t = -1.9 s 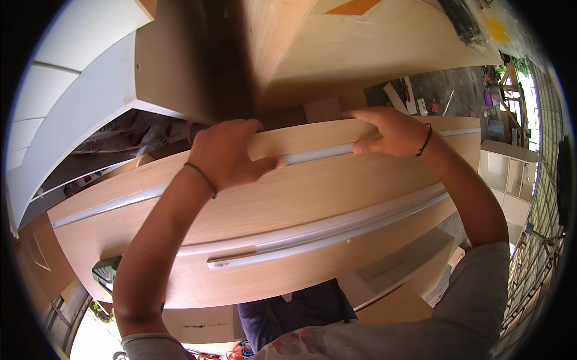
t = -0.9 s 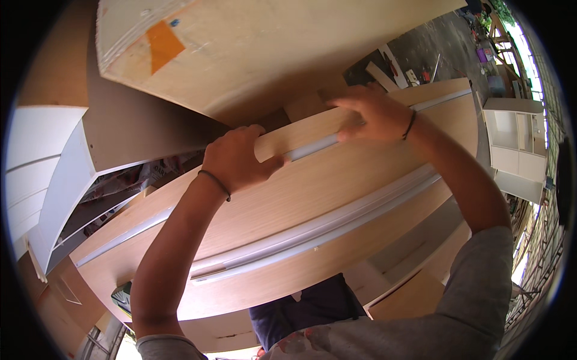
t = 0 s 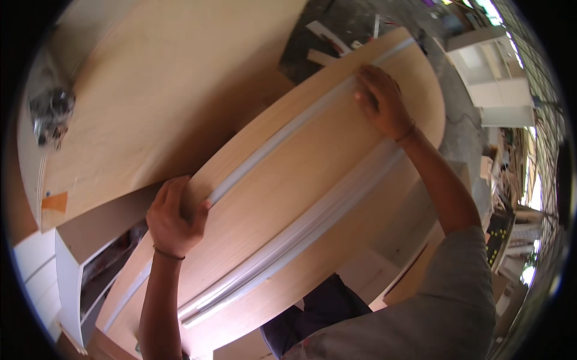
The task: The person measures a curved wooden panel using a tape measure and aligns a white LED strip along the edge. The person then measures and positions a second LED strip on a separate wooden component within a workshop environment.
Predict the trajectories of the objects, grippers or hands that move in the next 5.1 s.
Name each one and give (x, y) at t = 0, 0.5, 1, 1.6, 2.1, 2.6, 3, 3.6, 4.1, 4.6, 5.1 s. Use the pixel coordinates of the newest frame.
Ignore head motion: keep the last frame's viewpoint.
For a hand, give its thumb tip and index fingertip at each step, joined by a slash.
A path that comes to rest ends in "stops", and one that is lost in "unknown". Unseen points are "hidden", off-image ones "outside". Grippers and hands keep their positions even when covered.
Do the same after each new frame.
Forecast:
long white LED strip cover: (225, 186) (224, 183) (214, 197) (227, 186) (219, 197) (223, 198) (218, 201) (246, 180) (248, 178) (253, 175) (272, 158)
left hand: (208, 199)/(190, 175) (203, 194)/(185, 176) (193, 213)/(171, 198) (192, 221)/(166, 206) (195, 218)/(169, 202) (209, 209)/(186, 189) (214, 226)/(212, 212) (245, 211)/(239, 188) (242, 193)/(227, 171) (245, 187)/(219, 168) (260, 170)/(231, 157)
right hand: (358, 97)/(359, 74) (400, 59)/(404, 51) (404, 50)/(404, 46) (411, 47)/(404, 40) (415, 58)/(409, 47) (390, 91)/(376, 75) (326, 126)/(306, 122) (312, 137)/(283, 141) (302, 136)/(282, 137) (285, 147)/(291, 136) (298, 145)/(294, 144)

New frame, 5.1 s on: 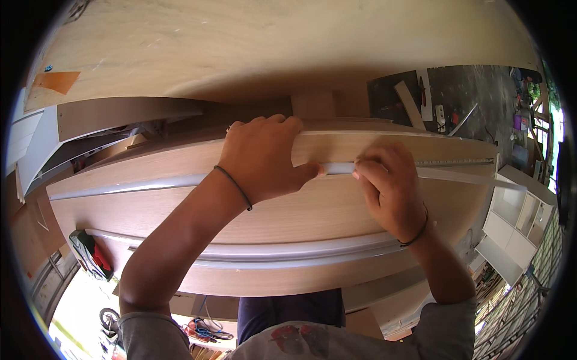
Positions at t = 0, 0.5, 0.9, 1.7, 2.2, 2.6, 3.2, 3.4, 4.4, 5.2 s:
long white LED strip cover: (329, 168) (338, 167) (337, 165) (293, 163) (291, 171) (290, 174) (299, 172) (305, 171) (316, 172) (340, 168)
left hand: (310, 169)/(291, 134) (323, 167)/(304, 135) (325, 167)/(306, 131) (276, 167)/(266, 132) (252, 172)/(237, 135) (244, 177)/(231, 138) (317, 169)/(303, 130) (313, 174)/(306, 131) (304, 176)/(308, 131) (324, 168)/(319, 131)
right hand: (360, 175)/(360, 174) (359, 182)/(355, 174) (355, 164)/(364, 160) (365, 163)/(380, 154) (377, 182)/(362, 170) (371, 180)/(363, 166) (370, 182)/(360, 165) (368, 181)/(359, 165) (372, 176)/(360, 165) (390, 172)/(388, 168)

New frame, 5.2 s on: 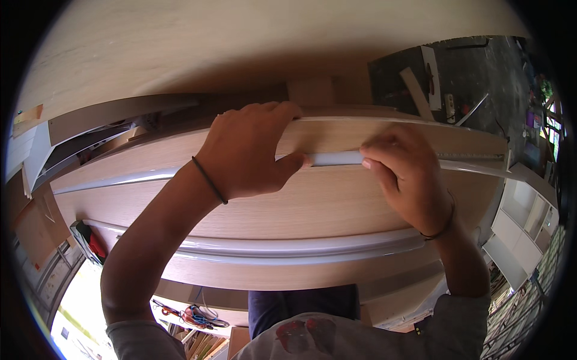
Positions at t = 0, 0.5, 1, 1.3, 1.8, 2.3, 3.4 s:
long white LED strip cover: (314, 159) (305, 160) (311, 161) (319, 160) (318, 161) (306, 162) (301, 151)
left hand: (296, 159)/(293, 118) (292, 161)/(291, 116) (300, 159)/(290, 118) (308, 159)/(291, 120) (302, 163)/(294, 121) (293, 162)/(299, 117) (309, 151)/(302, 116)
right hand: (375, 165)/(371, 160) (375, 169)/(365, 160) (368, 172)/(358, 158) (367, 174)/(357, 157) (366, 174)/(353, 159) (365, 171)/(350, 159) (343, 149)/(360, 140)

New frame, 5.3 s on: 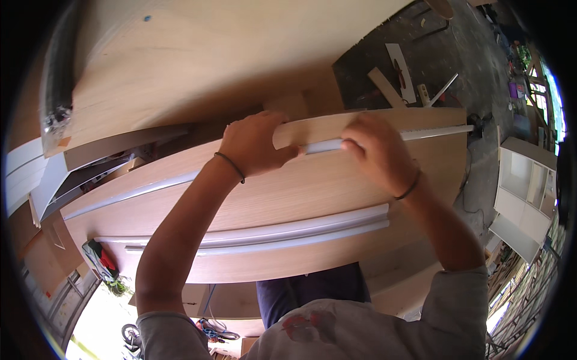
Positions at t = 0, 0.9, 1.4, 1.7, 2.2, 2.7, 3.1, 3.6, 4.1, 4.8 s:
long white LED strip cover: (284, 153) (278, 159) (260, 161) (262, 162) (275, 161) (260, 159) (257, 162) (275, 156) (290, 150) (274, 152)
left hand: (297, 151)/(283, 123) (326, 150)/(307, 123) (328, 149)/(313, 125) (335, 147)/(320, 117) (346, 149)/(327, 118) (346, 148)/(330, 118) (347, 144)/(334, 117) (379, 141)/(365, 116) (376, 141)/(370, 111) (384, 129)/(368, 102)
right hand: (343, 144)/(349, 141) (362, 155)/(358, 144) (350, 145)/(358, 136) (389, 146)/(385, 137) (388, 153)/(384, 143) (378, 139)/(378, 121) (363, 145)/(366, 112) (412, 149)/(410, 142) (412, 137)/(421, 106) (439, 131)/(448, 115)

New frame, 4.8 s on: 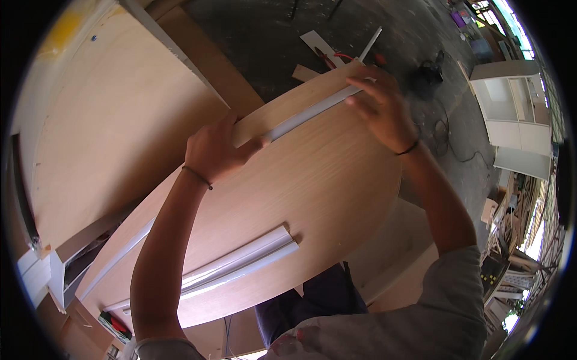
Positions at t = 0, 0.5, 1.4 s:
long white LED strip cover: (158, 218) (173, 205) (195, 185)
left hand: (261, 143)/(240, 122) (301, 127)/(280, 109) (323, 120)/(302, 103)
right hand: (341, 105)/(344, 80) (355, 106)/(352, 98) (350, 106)/(343, 88)

